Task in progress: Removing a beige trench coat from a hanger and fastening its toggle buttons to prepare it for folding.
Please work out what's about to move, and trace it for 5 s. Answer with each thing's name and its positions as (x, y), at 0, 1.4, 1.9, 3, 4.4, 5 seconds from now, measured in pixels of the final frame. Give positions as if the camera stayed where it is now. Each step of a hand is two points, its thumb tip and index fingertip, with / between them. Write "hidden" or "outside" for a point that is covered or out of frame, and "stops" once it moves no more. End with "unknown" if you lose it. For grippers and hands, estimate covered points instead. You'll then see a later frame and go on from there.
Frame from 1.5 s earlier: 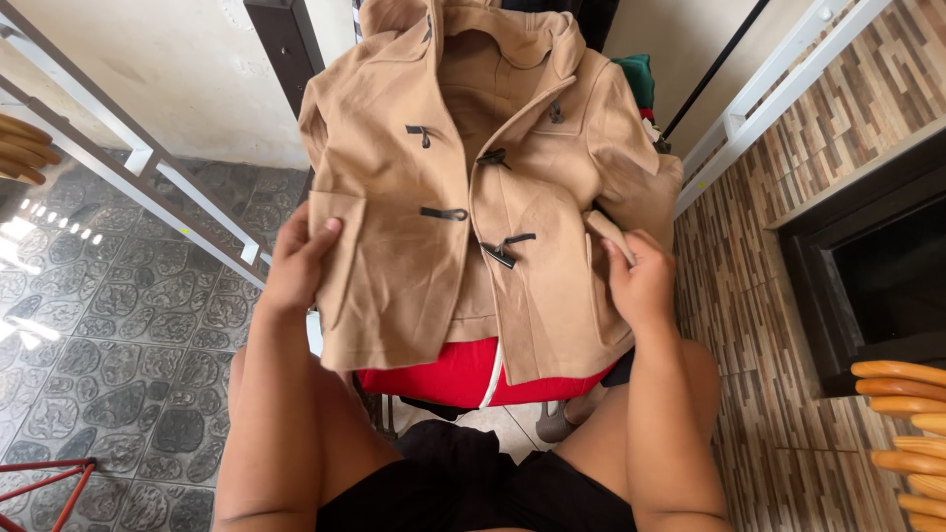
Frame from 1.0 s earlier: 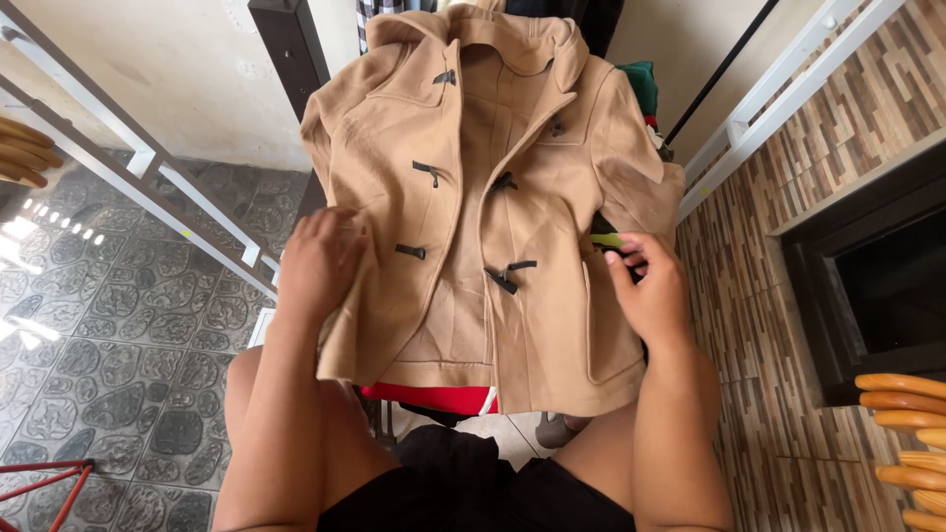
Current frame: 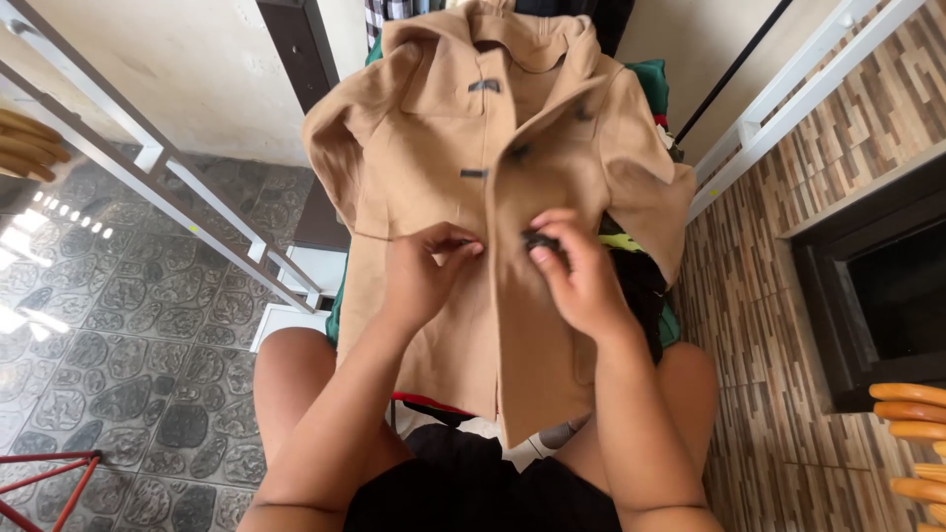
left hand: (479, 249)/(476, 241) (485, 264)/(484, 259) (478, 258)/(475, 252) (457, 276)/(468, 281) (479, 161)/(478, 161) (481, 259)/(478, 256)
right hand: (539, 249)/(537, 243) (496, 269)/(516, 276) (515, 260)/(531, 262) (507, 270)/(518, 276) (508, 267)/(512, 268) (505, 257)/(512, 252)

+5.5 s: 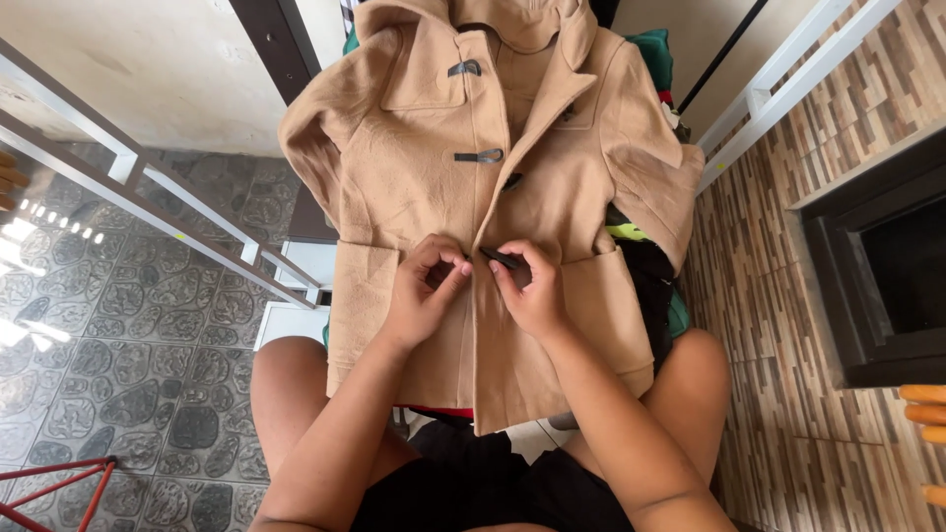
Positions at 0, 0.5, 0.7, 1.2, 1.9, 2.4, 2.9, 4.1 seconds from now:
left hand: (469, 262)/(465, 267) (477, 266)/(476, 263) (475, 264)/(476, 264) (475, 262)/(481, 257) (472, 264)/(469, 249) (471, 273)/(464, 244) (475, 273)/(477, 238) (481, 273)/(479, 270)
right hand: (494, 261)/(500, 253) (500, 256)/(503, 246) (517, 241)/(519, 233) (499, 263)/(490, 255) (485, 269)/(484, 258) (489, 268)/(475, 251) (480, 281)/(482, 274) (488, 265)/(492, 269)

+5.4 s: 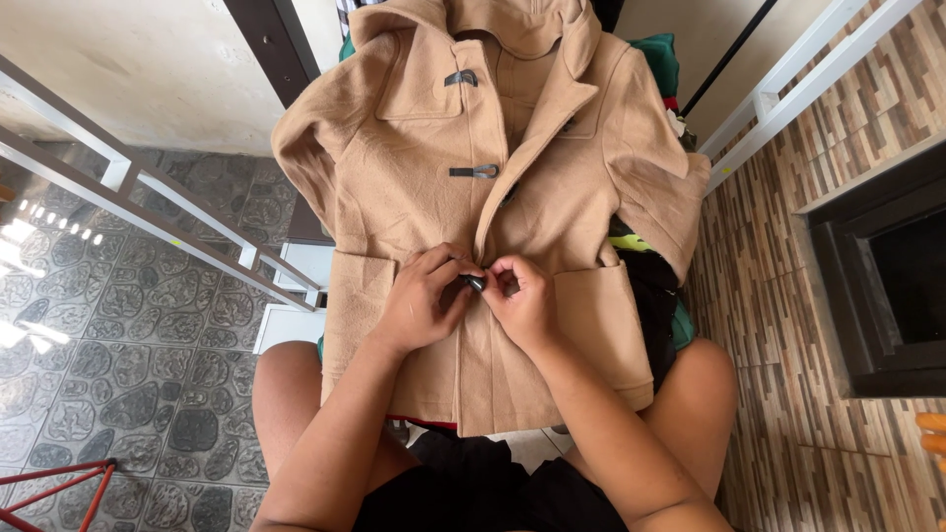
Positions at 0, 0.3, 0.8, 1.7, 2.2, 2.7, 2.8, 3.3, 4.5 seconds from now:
beige toggle coat: (482, 207) (479, 207) (480, 211) (468, 207) (472, 217) (467, 222) stops
left hand: (476, 290)/(478, 275) (474, 281)/(481, 273) (477, 197)/(478, 171) (456, 157)/(455, 158) (465, 169)/(464, 170) (462, 172)/(477, 176) (457, 178)/(473, 172) (470, 183)/(469, 170) (459, 194)/(463, 190)
right hand: (487, 273)/(490, 274) (496, 272)/(497, 274) (505, 201)/(515, 179) (483, 146)/(481, 143) (486, 183)/(489, 175) (478, 194)/(479, 183) (483, 198)/(476, 181) (485, 205)/(482, 176) (467, 201)/(475, 193)

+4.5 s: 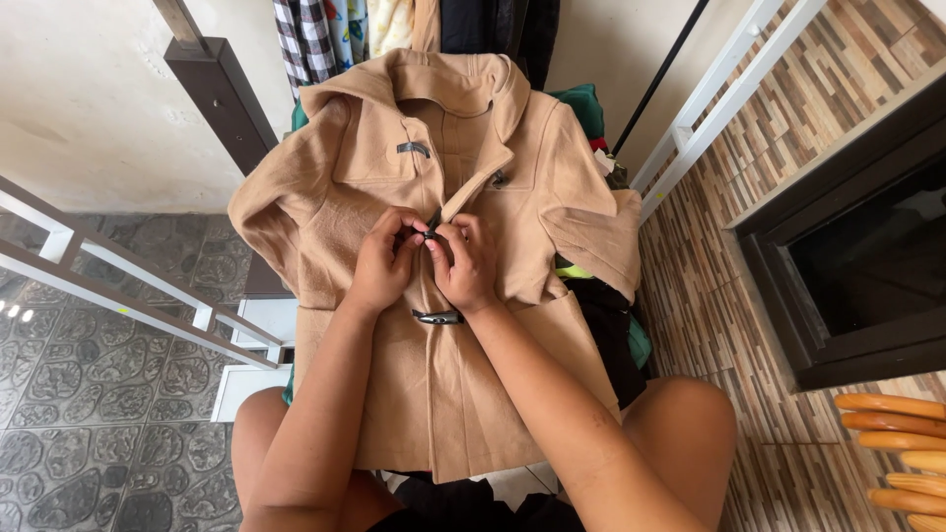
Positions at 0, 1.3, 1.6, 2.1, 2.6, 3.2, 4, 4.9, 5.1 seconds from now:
beige toggle coat: (426, 263) (429, 263) (429, 262) (427, 263) (429, 262) (436, 262) (440, 260) (446, 251) (448, 254)
left hand: (420, 233)/(424, 229) (420, 238)/(425, 240) (418, 235)/(419, 233) (417, 234)/(427, 223) (424, 237)/(428, 223) (440, 230)/(427, 229) (428, 228)/(428, 208) (455, 134)/(432, 116) (437, 144)/(435, 139)
right hand: (428, 239)/(435, 230) (435, 241)/(435, 245) (433, 244)/(434, 248) (429, 242)/(437, 242) (439, 235)/(447, 225) (447, 232)/(461, 213) (477, 226)/(468, 216) (491, 115)/(493, 115) (451, 129)/(456, 121)

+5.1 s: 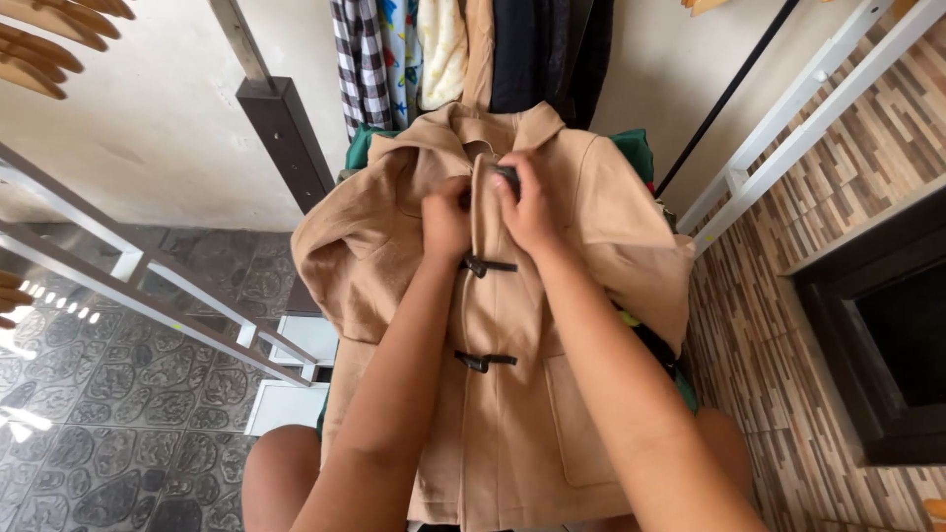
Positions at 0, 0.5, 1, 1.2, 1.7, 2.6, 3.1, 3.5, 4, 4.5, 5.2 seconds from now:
left hand: (479, 188)/(478, 182) (456, 182)/(461, 182) (476, 190)/(473, 185) (481, 192)/(481, 189) (468, 187)/(470, 192) (464, 192)/(471, 191) (474, 200)/(469, 190) (475, 200)/(464, 180) (471, 196)/(479, 184) (470, 201)/(477, 196) (467, 224)/(465, 212)
right hand: (495, 177)/(500, 169) (491, 197)/(486, 194) (495, 194)/(488, 190) (490, 194)/(487, 192) (485, 205)/(496, 191) (496, 198)/(487, 183) (487, 201)/(482, 178) (496, 204)/(477, 170) (483, 200)/(474, 173) (476, 206)/(471, 186) (471, 225)/(477, 207)

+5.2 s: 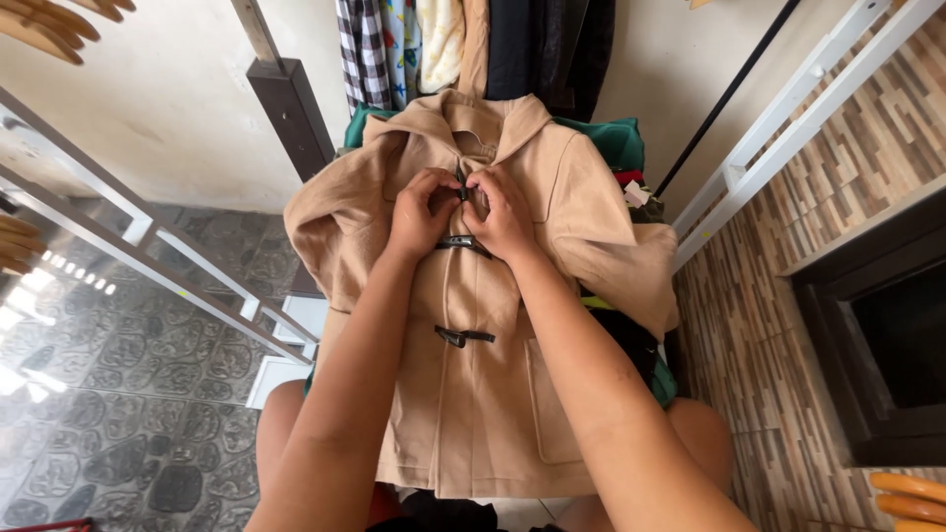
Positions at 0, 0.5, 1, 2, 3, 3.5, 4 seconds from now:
right hand: (462, 202)/(468, 184) (468, 197)/(468, 185) (469, 197)/(469, 188) (474, 197)/(482, 187) (477, 186)/(475, 182) stops

